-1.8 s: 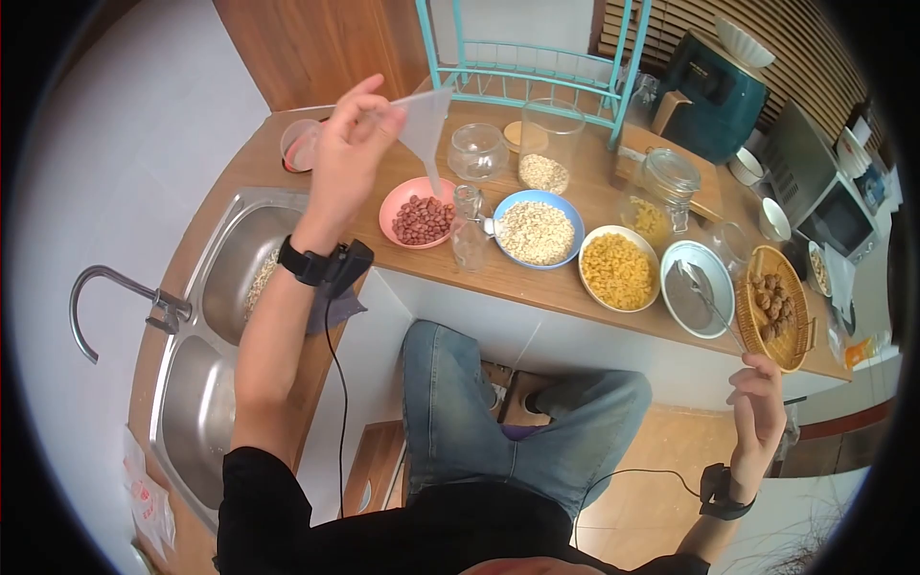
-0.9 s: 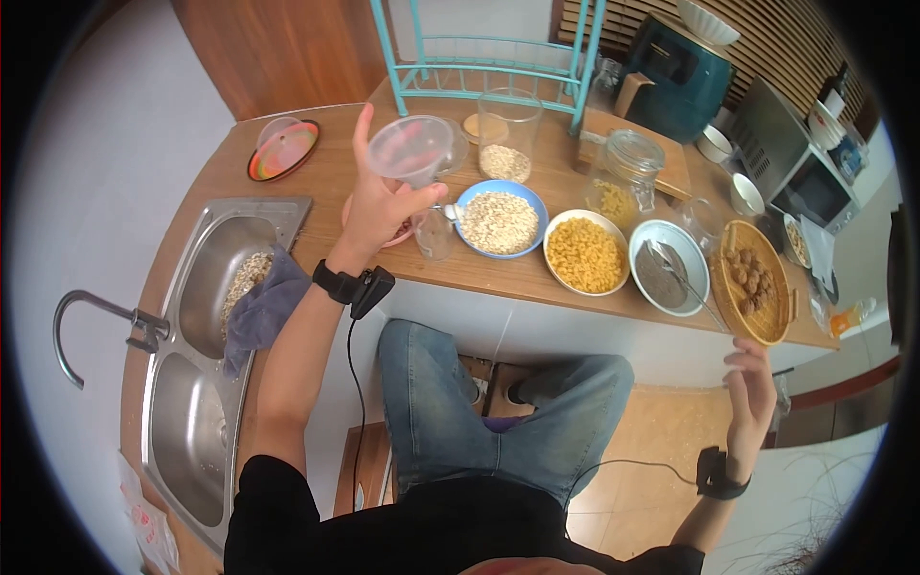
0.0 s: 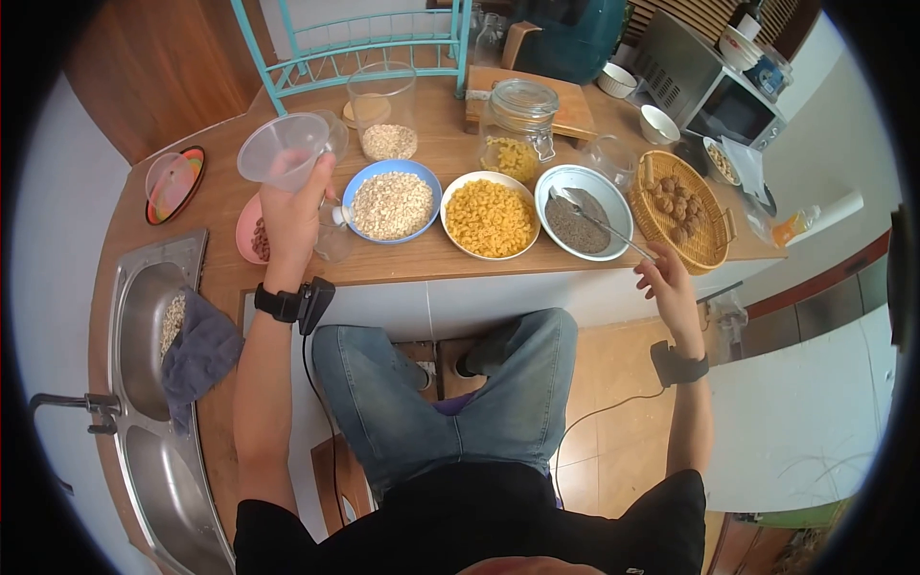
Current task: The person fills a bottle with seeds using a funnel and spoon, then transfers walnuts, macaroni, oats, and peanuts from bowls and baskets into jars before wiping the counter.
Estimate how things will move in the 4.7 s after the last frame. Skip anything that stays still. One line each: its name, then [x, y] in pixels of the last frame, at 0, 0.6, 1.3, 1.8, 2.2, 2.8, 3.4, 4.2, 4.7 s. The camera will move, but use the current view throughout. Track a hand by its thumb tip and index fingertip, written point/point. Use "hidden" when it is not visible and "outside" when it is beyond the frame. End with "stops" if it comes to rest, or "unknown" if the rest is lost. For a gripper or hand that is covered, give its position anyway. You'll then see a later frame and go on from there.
clear plastic funnel: [285, 152] [272, 164] [377, 166] [476, 144] [523, 135] [529, 123] stops
glass swing-top bottle: [328, 230] [318, 243] [402, 254] [473, 232] [511, 213] stops
white bowl of macaroni: [490, 216] [487, 215] [441, 174] [430, 167] stops
blue bowl of oats: [391, 201] [391, 201] [327, 200] [341, 192] stops
long metal spoon: [601, 224] [601, 224] [601, 224] [601, 224] [607, 217] [612, 205] [635, 211] [638, 199] [652, 181]
left hand: [330, 160]/[322, 156] [320, 169]/[311, 168] [424, 186]/[407, 192] [511, 175]/[491, 177] [553, 162]/[534, 169] [560, 156]/[548, 164] stops
right hand: [643, 263]/[648, 246] [508, 266]/[523, 249] [444, 219]/[446, 205] [565, 284]/[563, 291] [650, 237]/[635, 243] [658, 209]/[644, 211] [668, 199]/[649, 210] [686, 192]/[669, 195] [704, 175]/[687, 177]

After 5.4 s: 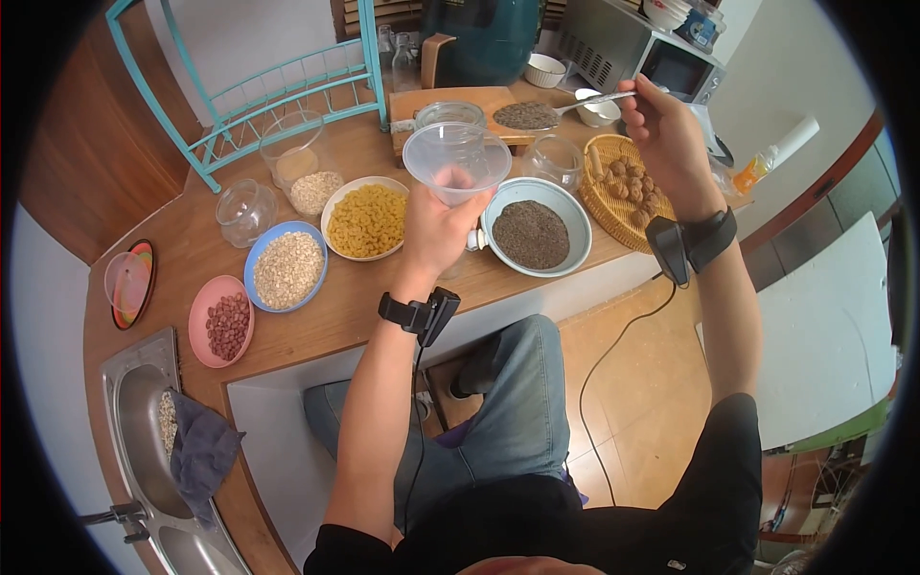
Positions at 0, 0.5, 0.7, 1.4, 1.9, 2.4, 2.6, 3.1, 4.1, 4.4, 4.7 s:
clear plastic funnel: [457, 161] [459, 161] [460, 162] [473, 155] [481, 155] stops
long metal spoon: [569, 106] [544, 104] [566, 105] [604, 214] [575, 234] [597, 210] [598, 209] [599, 206] [580, 111] [579, 115] [638, 95]
left hand: [493, 186]/[474, 201] [490, 186]/[490, 179] [490, 190]/[484, 191] [502, 181]/[490, 195] [508, 182]/[498, 193] [507, 179]/[495, 192] [507, 181]/[495, 193] [508, 182]/[497, 195] [508, 184]/[498, 193] [507, 186]/[504, 175] [508, 185]/[500, 187]
right hand: [643, 79]/[622, 88] [613, 57]/[577, 81] [652, 89]/[607, 94] [644, 208]/[626, 212] [614, 217]/[596, 226] [645, 194]/[626, 201] [648, 193]/[628, 200] [650, 189]/[634, 196] [652, 81]/[629, 91] [650, 87]/[612, 105] [730, 105]/[685, 92]

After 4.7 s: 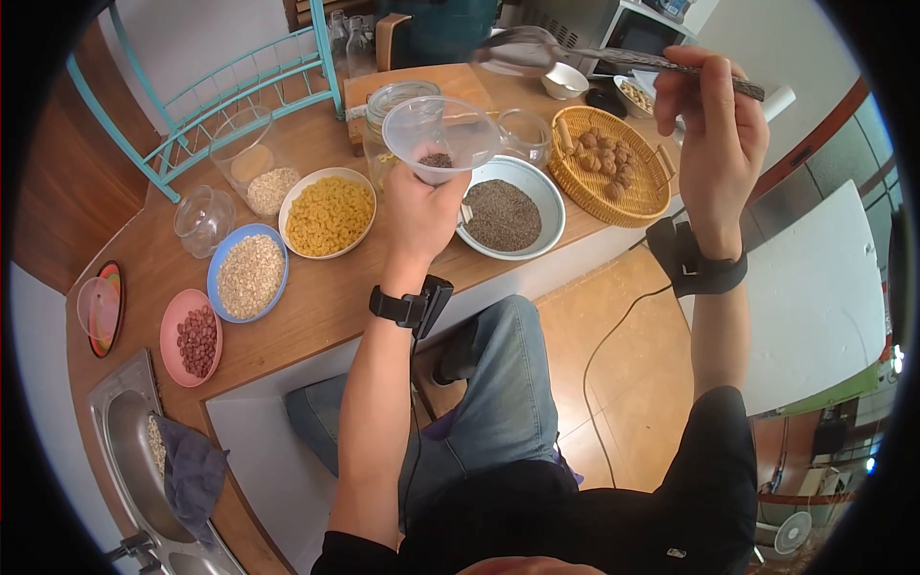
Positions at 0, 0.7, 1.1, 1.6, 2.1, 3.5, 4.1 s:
long metal spoon: [611, 57] [567, 207] [545, 218] [570, 181] [583, 146] [605, 97] [557, 217]
right hand: [719, 66]/[665, 53] [610, 192]/[588, 200] [593, 200]/[573, 209] [630, 167]/[609, 172] [649, 130]/[627, 136] [687, 121]/[646, 107] [595, 214]/[572, 215]

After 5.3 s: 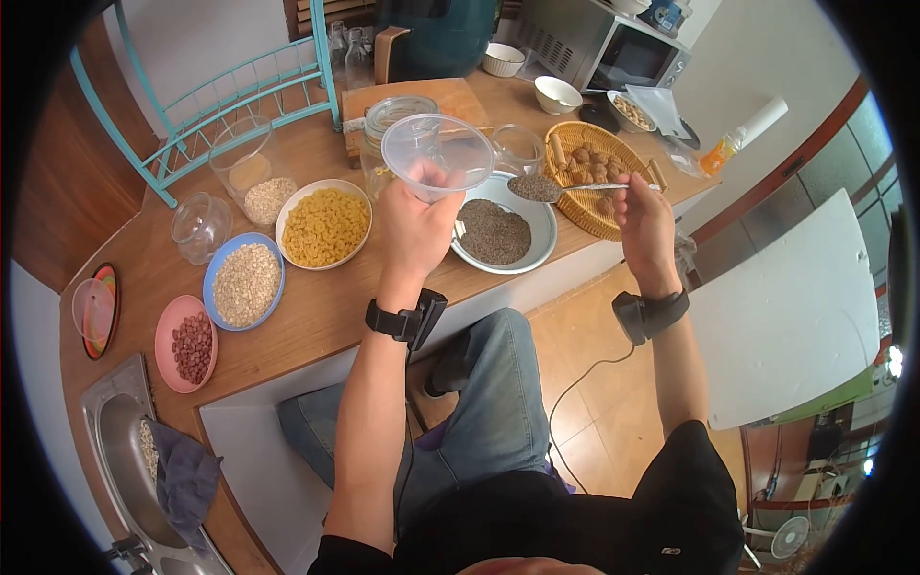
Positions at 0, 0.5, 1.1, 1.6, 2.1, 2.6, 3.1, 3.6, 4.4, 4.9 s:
long metal spoon: [581, 187] [595, 148] [540, 114] [532, 138] [568, 211] [543, 242] [552, 223] [577, 185] [577, 139] [528, 118]
left hand: [464, 179]/[449, 194] [464, 180]/[450, 194] [463, 181]/[451, 190] [463, 182]/[454, 173] [460, 178]/[450, 187] stops
right hand: [639, 176]/[620, 180] [658, 140]/[640, 142] [623, 90]/[598, 99] [608, 139]/[575, 136] [605, 219]/[588, 213] [582, 234]/[559, 238] [605, 214]/[586, 218] [636, 175]/[617, 178] [649, 129]/[629, 131] [614, 97]/[585, 104]

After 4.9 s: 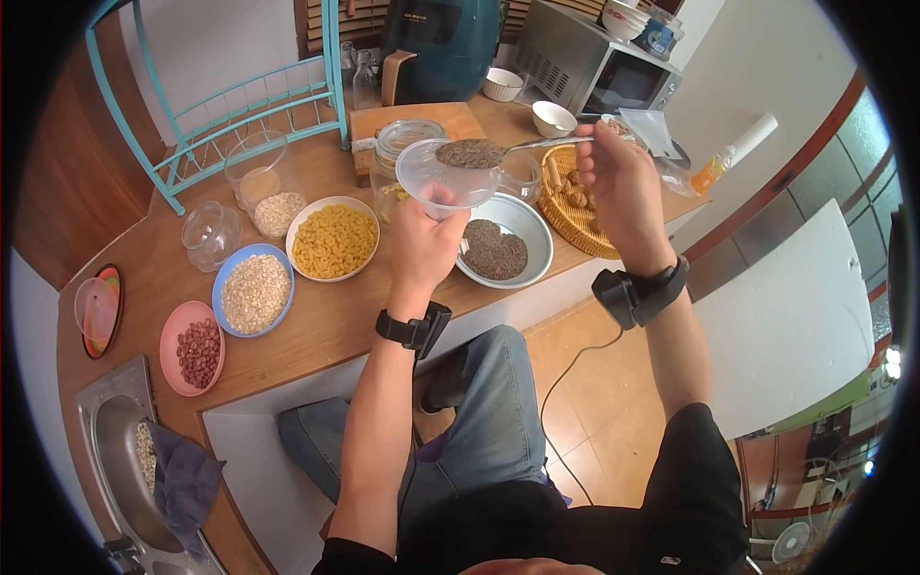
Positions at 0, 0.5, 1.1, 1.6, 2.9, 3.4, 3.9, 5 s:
long metal spoon: [529, 145] [547, 183] [550, 257] [534, 262] [588, 172] [525, 155] [572, 183] [536, 265]
right hand: [606, 126]/[580, 132] [621, 225]/[594, 207] [588, 266]/[571, 261] [572, 263]/[553, 262] [659, 176]/[637, 174] [608, 144]/[579, 146] [628, 235]/[610, 217] [575, 263]/[557, 264]

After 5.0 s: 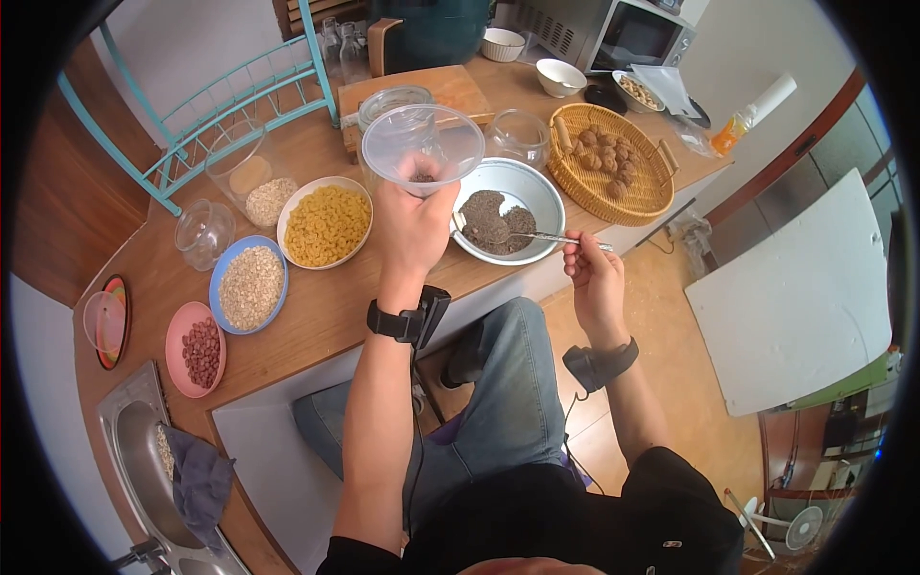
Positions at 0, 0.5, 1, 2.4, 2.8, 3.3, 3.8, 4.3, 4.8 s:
long metal spoon: [546, 237] [562, 212] [591, 159] [582, 201] [557, 239] [555, 226] [583, 172] [583, 120] [518, 115]
right hand: [590, 234]/[569, 235] [622, 208]/[602, 209] [662, 159]/[641, 158] [626, 208]/[607, 202] [599, 234]/[576, 235] [605, 222]/[583, 223] [653, 170]/[629, 170] [671, 116]/[644, 116] [619, 101]/[574, 107]

